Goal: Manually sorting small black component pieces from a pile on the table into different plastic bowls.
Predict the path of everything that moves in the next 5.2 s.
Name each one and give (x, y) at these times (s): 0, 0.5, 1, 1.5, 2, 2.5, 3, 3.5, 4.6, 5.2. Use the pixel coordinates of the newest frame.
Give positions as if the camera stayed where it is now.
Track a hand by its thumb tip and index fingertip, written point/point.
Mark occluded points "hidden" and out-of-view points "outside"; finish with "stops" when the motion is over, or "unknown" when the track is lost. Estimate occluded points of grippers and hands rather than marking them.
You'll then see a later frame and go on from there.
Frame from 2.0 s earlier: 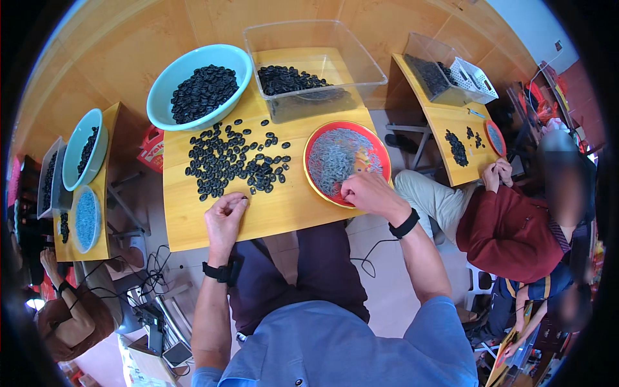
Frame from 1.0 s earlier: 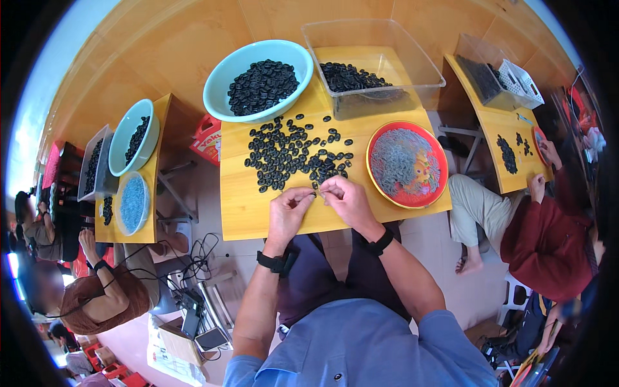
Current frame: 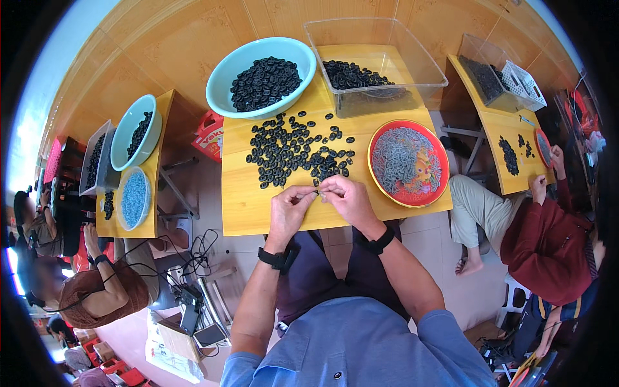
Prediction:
small black plastic insert: (316, 193) (316, 193) (309, 186) (301, 181) (303, 183) (306, 185) (318, 183) (320, 189) (326, 189) (326, 188)
left hand: (314, 195)/(313, 190) (313, 194)/(312, 190) (308, 190)/(308, 185) (299, 185)/(298, 179) (301, 186)/(301, 180) (306, 188)/(304, 182) (315, 187)/(315, 180) (318, 192)/(317, 184) (325, 192)/(324, 188) (324, 190)/(324, 186)
right hand: (324, 191)/(322, 186) (321, 193)/(322, 190) (327, 186)/(326, 184) (336, 181)/(333, 174) (342, 186)/(341, 180) (333, 193)/(335, 180) (328, 196)/(331, 188) (335, 187)/(331, 179) stops

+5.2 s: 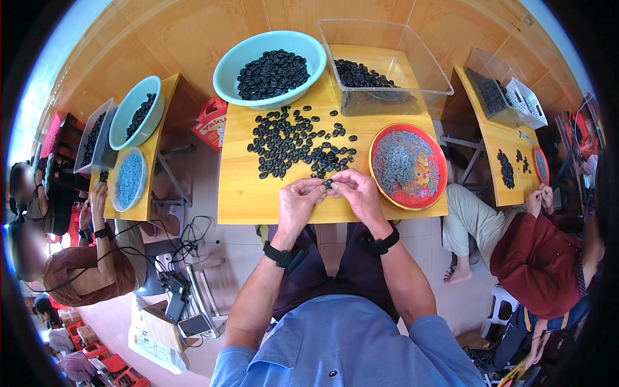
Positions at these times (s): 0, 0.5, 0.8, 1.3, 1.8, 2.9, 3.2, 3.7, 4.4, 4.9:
left hand: (323, 185)/(322, 182) (324, 185)/(322, 182) (326, 187)/(324, 185) (330, 201)/(329, 186) (330, 199)/(323, 190) (315, 178)/(313, 173) (298, 178)/(299, 172) (322, 185)/(316, 172) stops
right hand: (335, 183)/(332, 179) (335, 184)/(332, 179) (335, 184)/(332, 180) (334, 191)/(336, 186) (329, 189)/(332, 187) (308, 350)/(290, 347) outside (342, 202)/(342, 197) (424, 195)/(422, 192) (415, 194)/(414, 195)

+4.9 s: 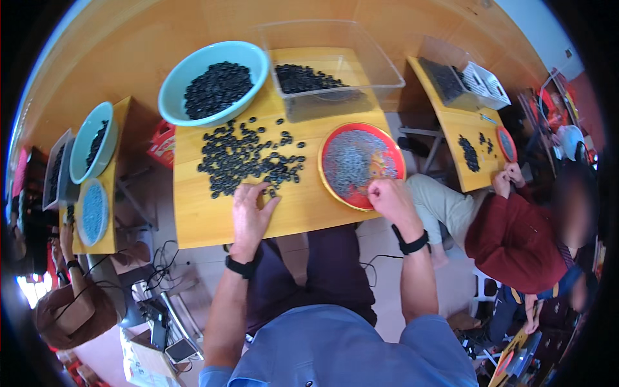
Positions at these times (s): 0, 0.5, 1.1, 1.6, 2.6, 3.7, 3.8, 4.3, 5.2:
left hand: (276, 200)/(267, 187) (268, 198)/(263, 187) (264, 193)/(260, 187) (271, 205)/(269, 199) (276, 206)/(275, 199) (275, 204)/(273, 200) (275, 204)/(273, 200) (264, 197)/(262, 190) (268, 197)/(266, 190)
right hand: (374, 192)/(373, 193) (376, 194)/(378, 192) (298, 209)/(296, 206) (286, 199)/(282, 195) (286, 200)/(286, 197) (282, 201)/(283, 199) (282, 201)/(283, 199) (277, 195)/(283, 188) (278, 205)/(282, 198)

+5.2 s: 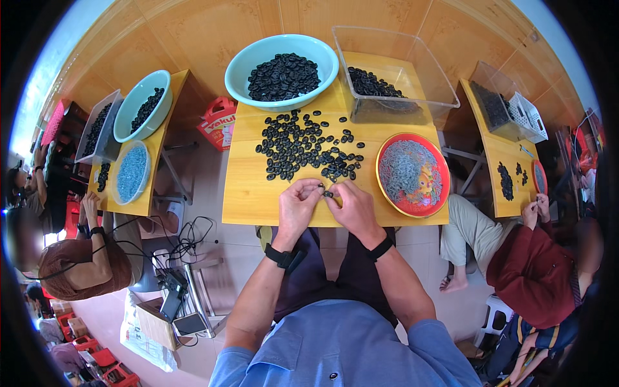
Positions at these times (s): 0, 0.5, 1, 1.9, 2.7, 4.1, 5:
left hand: (320, 189)/(319, 182) (324, 190)/(324, 184) (325, 193)/(325, 187) (327, 191)/(324, 188) (334, 207)/(330, 197) (312, 181)/(315, 179) (281, 161)/(305, 162)
right hand: (328, 197)/(334, 191) (340, 188)/(337, 181) (338, 189)/(334, 183) (338, 188)/(332, 183) (334, 198)/(335, 189) (340, 179)/(338, 176) (321, 190)/(321, 185)

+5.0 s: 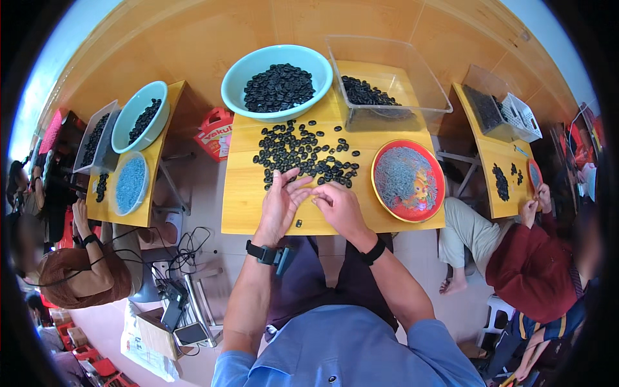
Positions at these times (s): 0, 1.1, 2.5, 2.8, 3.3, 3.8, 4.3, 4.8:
small black plastic insert: (299, 223) hidden (318, 196) stops
left hand: (277, 171)/(300, 171) (321, 201)/(321, 195) (315, 199)/(314, 195) stops
right hand: (316, 198)/(317, 193) (330, 198)/(326, 199) (409, 198)/(409, 195) (411, 204)/(412, 201) (412, 201)/(413, 200) (412, 203)/(412, 202) (410, 199)/(409, 198) (345, 199)/(343, 195)

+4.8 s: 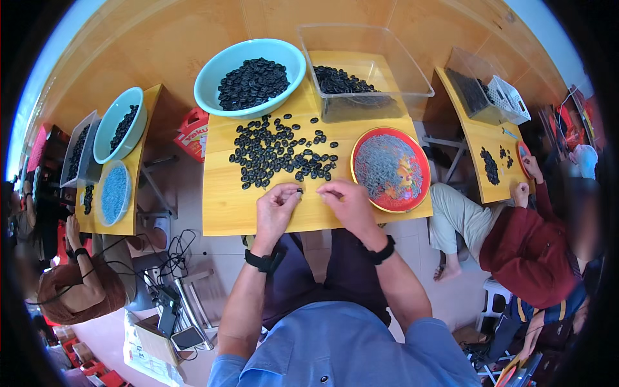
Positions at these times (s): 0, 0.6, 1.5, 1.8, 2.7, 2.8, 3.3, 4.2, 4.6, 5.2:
small black plastic insert: (300, 191) (303, 192) (292, 185) (294, 186) (287, 182) (286, 182) (292, 184) (293, 185) (293, 185) (298, 186)
black oval plastic shell: hidden hidden hidden (323, 174) (296, 195) (296, 194) (302, 193) (303, 195) (306, 188) (305, 185)
left hand: (298, 193)/(298, 187) (301, 195)/(301, 191) (291, 189)/(289, 182) (292, 189)/(292, 182) (286, 185)/(285, 180) (285, 185)/(284, 180) (290, 187)/(290, 181) (290, 188)/(291, 182) (290, 187)/(290, 181) (296, 189)/(295, 183)
right hand: (327, 194)/(325, 189) (311, 192)/(313, 186) (329, 176)/(325, 170) (328, 178)/(325, 169) (300, 199)/(299, 187) (299, 199)/(300, 189) (305, 196)/(305, 188) (305, 199)/(304, 193) (310, 189)/(309, 188) (310, 185)/(308, 186)

